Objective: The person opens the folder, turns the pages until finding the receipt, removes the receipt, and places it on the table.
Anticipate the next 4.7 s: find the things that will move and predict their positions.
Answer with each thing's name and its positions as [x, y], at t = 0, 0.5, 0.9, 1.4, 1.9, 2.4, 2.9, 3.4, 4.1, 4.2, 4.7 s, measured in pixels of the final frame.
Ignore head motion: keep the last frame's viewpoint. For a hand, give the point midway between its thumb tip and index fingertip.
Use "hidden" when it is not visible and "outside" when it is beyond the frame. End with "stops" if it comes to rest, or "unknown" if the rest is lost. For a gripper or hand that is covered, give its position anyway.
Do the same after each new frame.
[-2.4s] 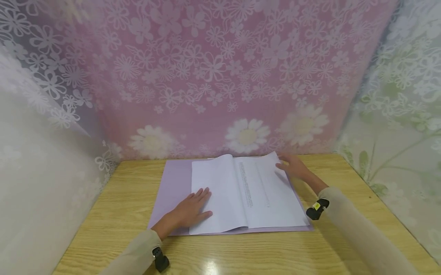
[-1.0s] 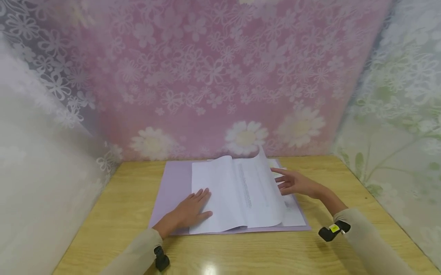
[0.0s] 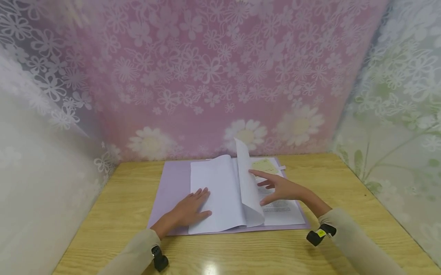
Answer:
white printed page: [248, 186] [235, 188] [227, 192] [219, 193] [216, 193] stops
left hand: [215, 200] [213, 197] [212, 192] [213, 191] [217, 198] unknown
right hand: [260, 186] [253, 192] [246, 196] [240, 199] [237, 204] [236, 207] [237, 199] [256, 164] [271, 159] [271, 160] [272, 165]

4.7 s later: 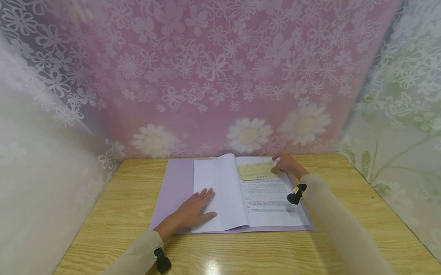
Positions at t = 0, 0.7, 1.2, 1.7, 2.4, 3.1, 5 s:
pale yellow receipt: [259, 170] [259, 169] [259, 169] [261, 165] [267, 165] [285, 160] [318, 177]
right hand: [276, 165] [278, 166] [278, 165] [281, 163] [289, 161] [308, 157] [342, 172]

